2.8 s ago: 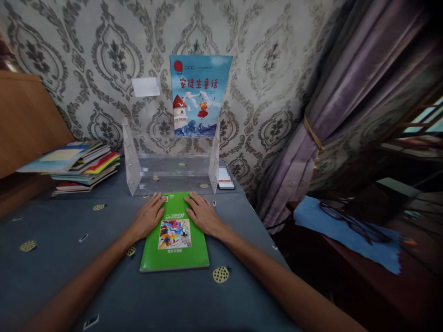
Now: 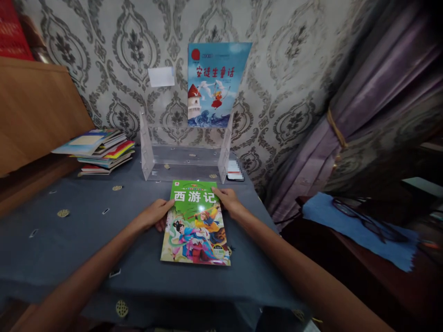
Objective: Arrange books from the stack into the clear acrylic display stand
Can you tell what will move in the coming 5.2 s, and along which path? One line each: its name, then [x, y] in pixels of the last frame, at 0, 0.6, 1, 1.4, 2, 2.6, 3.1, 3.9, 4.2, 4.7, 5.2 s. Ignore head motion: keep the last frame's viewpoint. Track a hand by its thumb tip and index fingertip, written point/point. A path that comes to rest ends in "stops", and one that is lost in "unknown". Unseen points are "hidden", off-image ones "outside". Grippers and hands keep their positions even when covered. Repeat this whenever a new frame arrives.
right hand: [208, 185]/[214, 198] [214, 190]/[214, 194] [177, 204]/[174, 191] [199, 200]/[196, 189] [210, 198]/[206, 191] [216, 208]/[210, 204] [220, 215]/[212, 211] [223, 212]/[215, 205] [222, 216]/[213, 208] [236, 261]/[221, 251] [229, 269]/[218, 261]

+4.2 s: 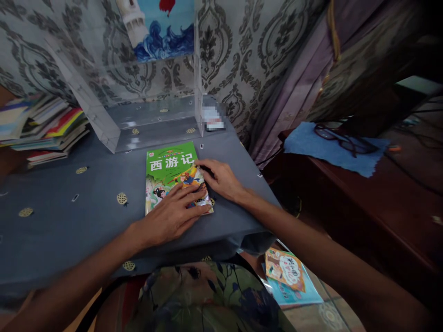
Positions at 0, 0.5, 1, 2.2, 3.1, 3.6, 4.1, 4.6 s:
left hand: [198, 215]/[210, 210] [195, 216]/[207, 211] [192, 218]/[205, 210] [193, 220]/[198, 214] [197, 217]/[198, 212] [198, 217]/[205, 209] [196, 215]/[204, 208] [163, 164]/[161, 153]
right hand: [202, 171]/[192, 165] [217, 210]/[201, 206] [211, 219]/[199, 215] [205, 218]/[195, 216] [207, 215]/[197, 214] [200, 164]/[191, 157] [196, 154]/[190, 147] [195, 158]/[192, 149]

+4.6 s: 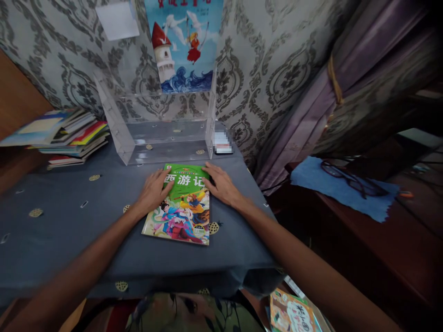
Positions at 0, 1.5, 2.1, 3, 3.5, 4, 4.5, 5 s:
green Journey to the West book: [181, 202] [179, 205] [185, 193] [186, 190] [169, 201] [164, 191] stops
left hand: [172, 181]/[172, 170] [161, 174]/[160, 174] [161, 171]/[167, 173] unknown
right hand: [203, 179]/[200, 170] [195, 174]/[201, 160] [199, 172]/[199, 173] [208, 164]/[200, 169] [204, 175]/[205, 176] [209, 177]/[206, 181] [207, 179]/[205, 183] [204, 195]/[200, 183]

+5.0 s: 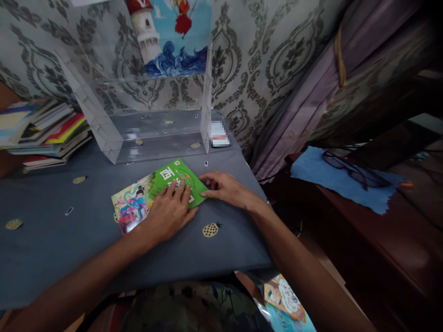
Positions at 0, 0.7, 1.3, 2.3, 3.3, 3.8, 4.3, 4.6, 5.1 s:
green Journey to the West book: [156, 193] [159, 204] [160, 218] [145, 170] [153, 148] outside [164, 3] [167, 22] [168, 42]
left hand: [200, 207]/[195, 191] [154, 190]/[147, 174] [152, 185]/[147, 187] unknown
right hand: [200, 194]/[196, 182] [200, 192]/[196, 182] [200, 184]/[200, 169] [185, 175]/[182, 173] [189, 136]/[188, 134] outside outside outside/[201, 4] [200, 9]/[199, 18]

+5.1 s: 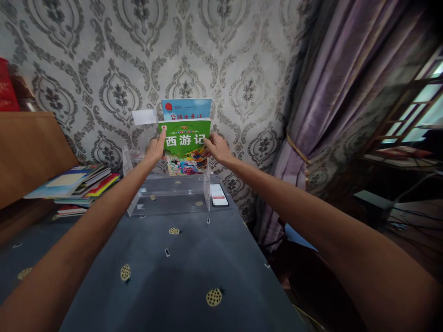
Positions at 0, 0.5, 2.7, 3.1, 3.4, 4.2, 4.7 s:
blue book with cream text panel: [60, 183] [60, 183] [60, 183] [60, 183] [60, 183] [64, 181] [66, 188]
right hand: [203, 138]/[202, 139] [208, 146]/[205, 146] unknown

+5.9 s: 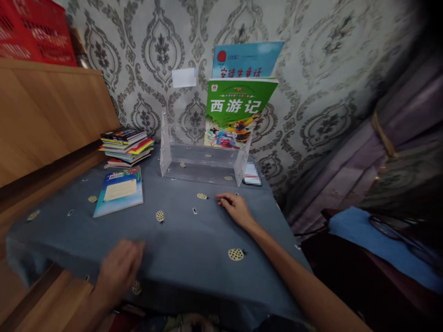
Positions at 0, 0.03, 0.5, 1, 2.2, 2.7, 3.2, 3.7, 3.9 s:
blue book with cream text panel: [120, 190] [120, 190] [120, 190] [120, 190] [138, 202] [160, 209] [169, 209] [189, 214] [195, 213]
left hand: [152, 262]/[163, 255] [154, 278]/[164, 270] unknown

